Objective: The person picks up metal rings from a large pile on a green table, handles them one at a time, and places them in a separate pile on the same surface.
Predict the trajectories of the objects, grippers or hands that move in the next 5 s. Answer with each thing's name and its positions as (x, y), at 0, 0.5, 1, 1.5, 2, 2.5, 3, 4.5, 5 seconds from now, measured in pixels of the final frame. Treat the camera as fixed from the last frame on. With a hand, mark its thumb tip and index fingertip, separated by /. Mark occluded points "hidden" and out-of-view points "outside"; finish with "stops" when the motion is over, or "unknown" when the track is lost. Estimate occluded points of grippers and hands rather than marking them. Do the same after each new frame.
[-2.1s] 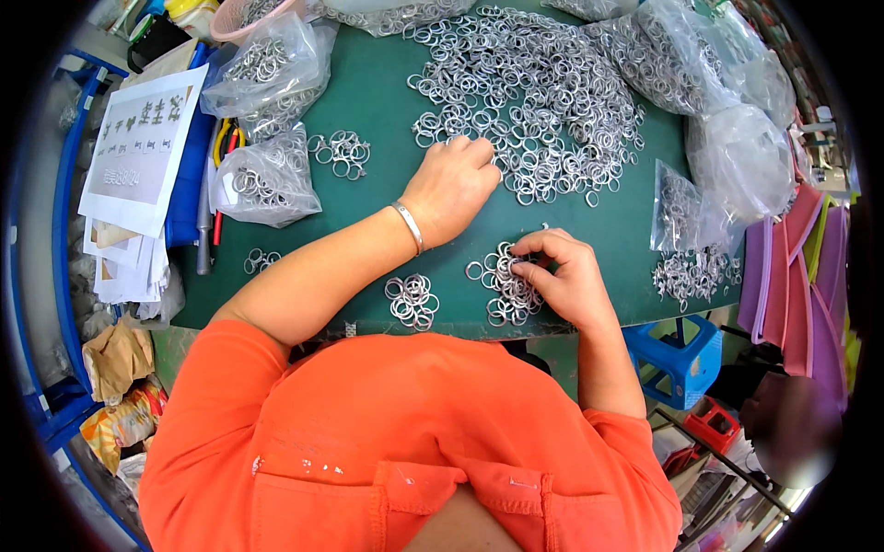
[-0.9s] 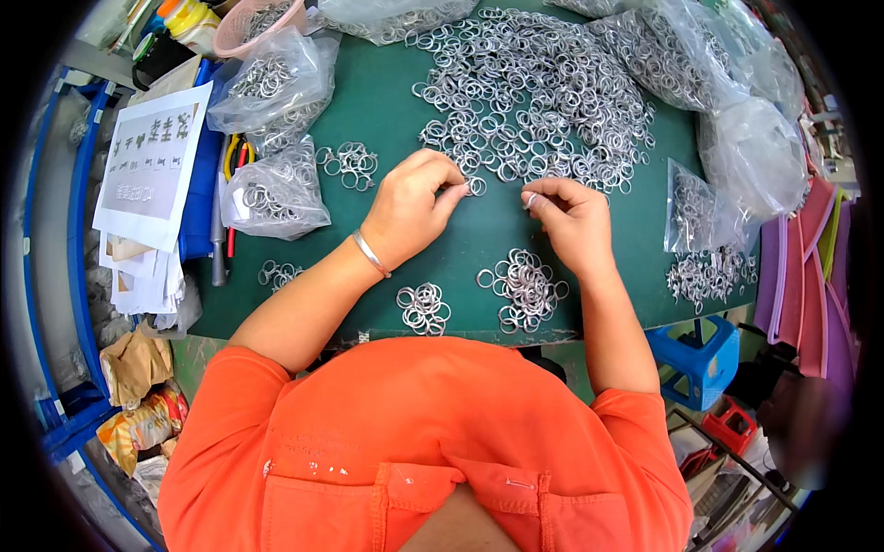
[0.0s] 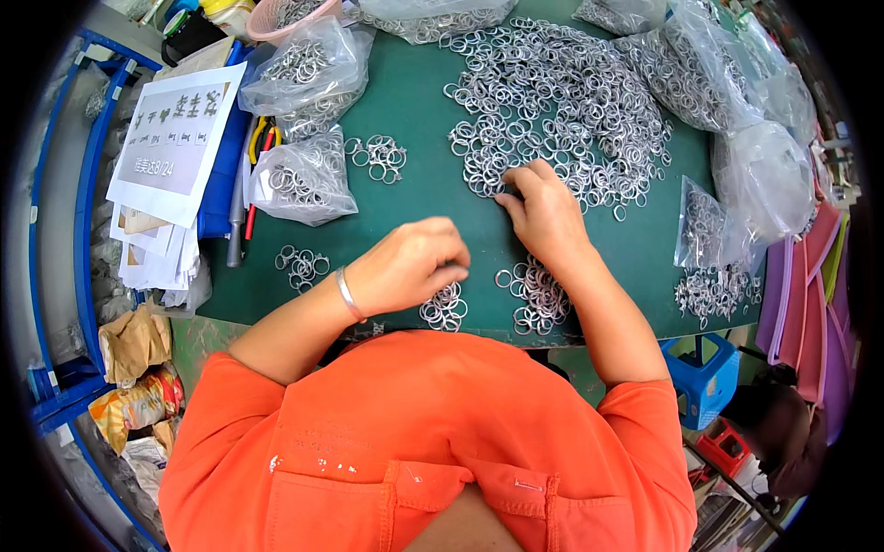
silver metal ring: hidden hidden hidden (492, 197) (489, 195) (496, 196) (511, 200) (421, 295) hidden
left hand: (459, 273)/(461, 264) (490, 169)/(493, 159) outside (488, 197)/(490, 186) (483, 193)/(485, 185) (493, 193)/(495, 185) (507, 201)/(509, 188) (413, 279)/(421, 281) (474, 191)/(479, 175)
right hand: (509, 191)/(509, 179) (520, 209)/(509, 192) (578, 315)/(576, 316) (537, 409)/(528, 405) (570, 410)/(553, 406) (568, 382)/(556, 390) (562, 383)/(552, 383) (656, 328)/(658, 331) (498, 206)/(504, 186)

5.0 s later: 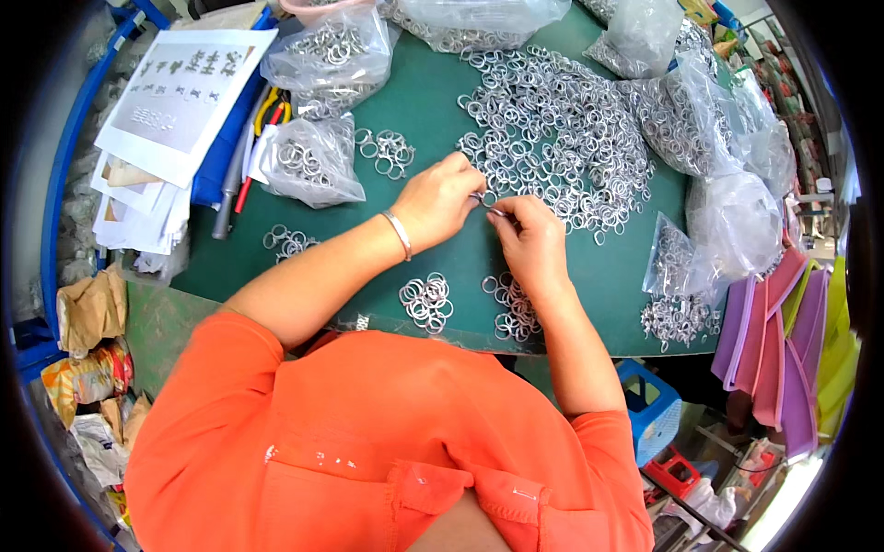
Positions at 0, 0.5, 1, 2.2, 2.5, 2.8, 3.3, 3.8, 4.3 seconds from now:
silver metal ring: (495, 211) (524, 250) (520, 269) hidden hidden hidden hidden hidden hidden
silver metal ring: (478, 197) (470, 205) (489, 246) hidden hidden hidden hidden hidden hidden
silver metal ring: hidden hidden hidden (472, 215) (493, 223) (499, 232) (452, 197) hidden hidden
silver metal ring: hidden hidden hidden (497, 217) (517, 238) (518, 273) hidden hidden hidden
left hand: (469, 199)/(477, 185) (463, 206)/(468, 196) (480, 247)/(492, 213) (472, 217)/(472, 204) (484, 233)/(485, 217) (489, 242)/(500, 206) (447, 196)/(455, 180) (476, 240)/(483, 233) (486, 212)/(489, 203)
right hand: (491, 217)/(499, 199) (528, 248)/(534, 237) (524, 279)/(529, 269) (495, 221)/(505, 200) (512, 244)/(527, 231) (520, 272)/(523, 261) (534, 281)/(530, 271) (510, 257)/(514, 251) (506, 225)/(510, 211)

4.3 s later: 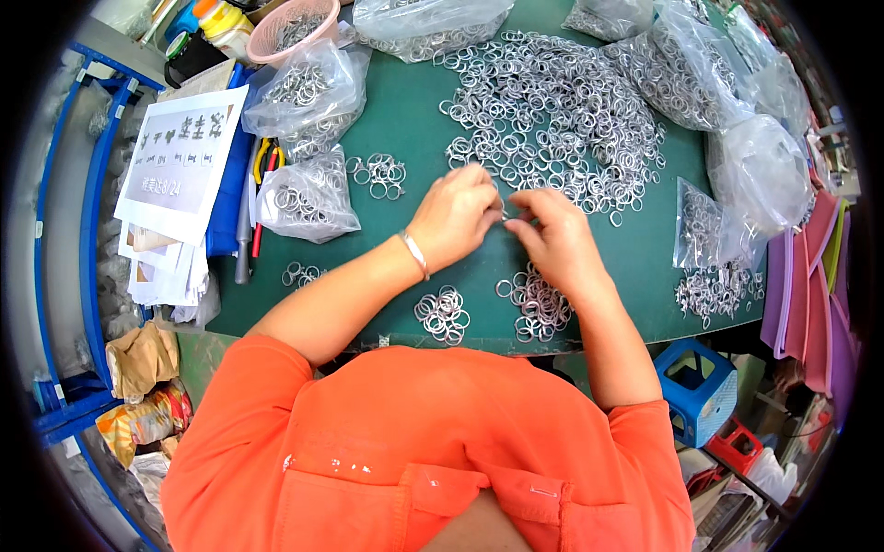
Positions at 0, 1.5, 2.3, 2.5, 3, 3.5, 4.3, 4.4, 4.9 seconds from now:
silver metal ring: hidden hidden hidden (487, 204) (485, 204) (513, 218) hidden hidden hidden
silver metal ring: hidden hidden hidden hidden hidden hidden (498, 196) (504, 197) (512, 218)
silver metal ring: hidden hidden hidden hidden hidden hidden (525, 206) (529, 209) (549, 237)
left hand: (492, 214)/(493, 205) (471, 222)/(477, 212) (466, 231)/(471, 214) (466, 223)/(469, 214) (457, 212)/(465, 206) (463, 211)/(471, 205) (491, 200)/(493, 195) (493, 203)/(493, 199) (500, 222)/(506, 223)
right hand: (513, 224)/(515, 209) (527, 225)/(513, 221) (495, 225)/(488, 210) (510, 217)/(502, 203) (505, 207)/(489, 198) (510, 213)/(505, 206) (531, 204)/(534, 198) (532, 204)/(537, 198) (550, 233)/(567, 215)

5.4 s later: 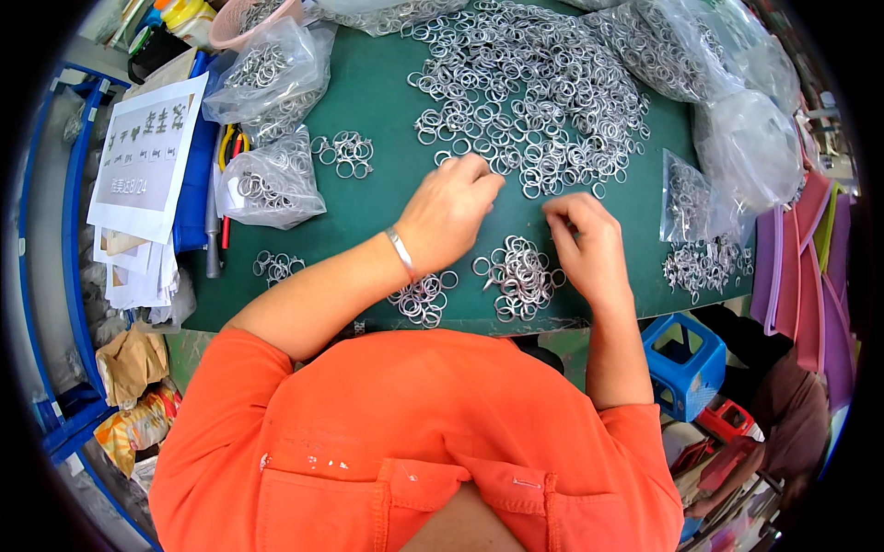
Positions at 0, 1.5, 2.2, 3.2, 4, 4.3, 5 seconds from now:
silver metal ring: hidden hidden (435, 196) (452, 187) (484, 213) (487, 255) hidden
left hand: (484, 209)/(497, 196) (488, 271)/(491, 256) (425, 285)/(425, 275) (449, 187)/(447, 174) (450, 178)/(448, 169) (449, 185)/(443, 174) (463, 157)/(466, 140)
right hand: (549, 219)/(548, 209) (543, 226)/(562, 200) (473, 211)/(471, 200) (457, 206)/(463, 191) (486, 215)/(493, 200) (495, 248)/(492, 244) (499, 179)/(494, 169)

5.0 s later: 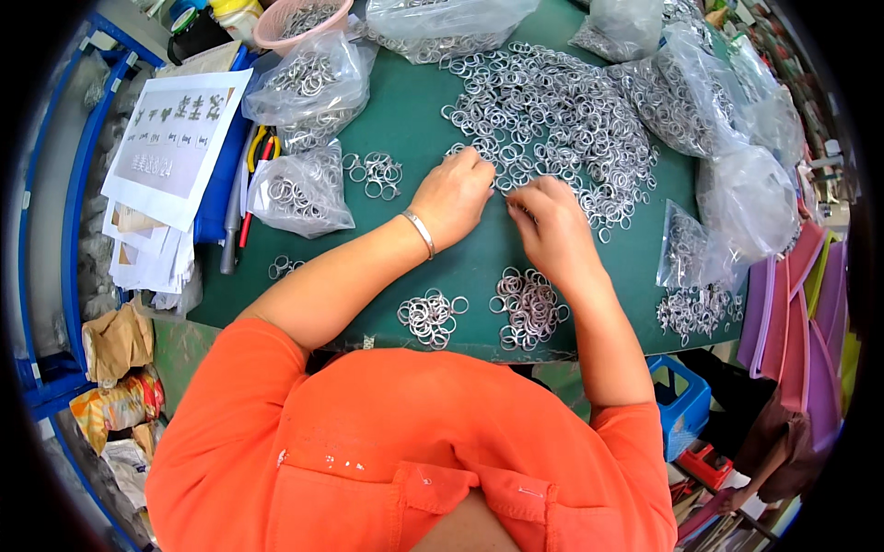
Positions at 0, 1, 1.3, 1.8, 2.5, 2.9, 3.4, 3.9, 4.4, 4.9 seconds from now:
silver metal ring: hidden hidden hidden hidden hidden (527, 213) (510, 272) hidden hidden hidden
silver metal ring: hidden hidden hidden hidden hidden hidden (482, 207) (506, 216) (502, 241) (497, 266)
left hand: (484, 193)/(489, 177) (487, 268)/(493, 259) (483, 169)/(491, 163) (505, 206)/(511, 202) (501, 181)/(494, 177) (500, 209)/(493, 206) (481, 209)/(485, 193) (501, 214)/(504, 182) (460, 314)/(472, 302) (487, 268)/(490, 258)
right hand: (516, 217)/(513, 207) (524, 281)/(518, 273) (535, 264)/(530, 257) (532, 225)/(531, 214) (550, 212)/(542, 205) (522, 213)/(516, 204) (532, 266)/(521, 259) (525, 210)/(528, 200) (527, 278)/(524, 270) (503, 265)/(508, 255)

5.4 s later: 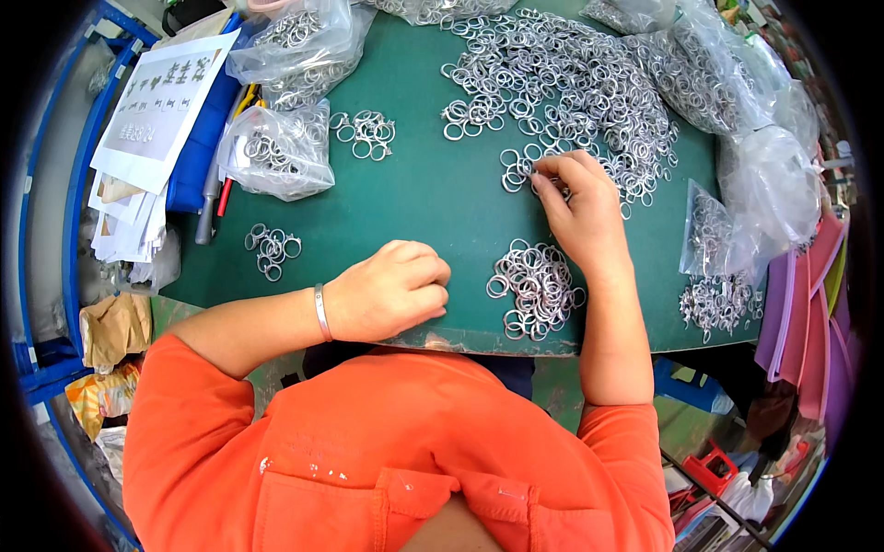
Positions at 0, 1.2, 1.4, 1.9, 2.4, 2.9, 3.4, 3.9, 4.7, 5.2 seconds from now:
silver metal ring: hidden (542, 173) (536, 180) (523, 173) hidden hidden hidden hidden hidden hidden
silver metal ring: hidden (511, 198) (511, 198) (511, 198) (513, 197) (507, 186) (522, 184) (482, 211) hidden hidden
left hand: (432, 321)/(437, 303) (487, 166)/(490, 155) (498, 168)/(498, 146) (512, 181)/(522, 176) (498, 203)/(510, 186) (504, 187)/(508, 173) (515, 192)/(518, 152) (478, 214)/(482, 201) (495, 170)/(498, 162) (275, 26)/(276, 4)
right hand: (536, 181)/(541, 175) (544, 175)/(543, 159) (536, 184)/(540, 160) (532, 180)/(541, 170) (544, 214)/(540, 200) (542, 196)/(539, 184) (532, 193)/(542, 175) (535, 191)/(532, 177) (513, 180)/(515, 162) (522, 177)/(521, 164)

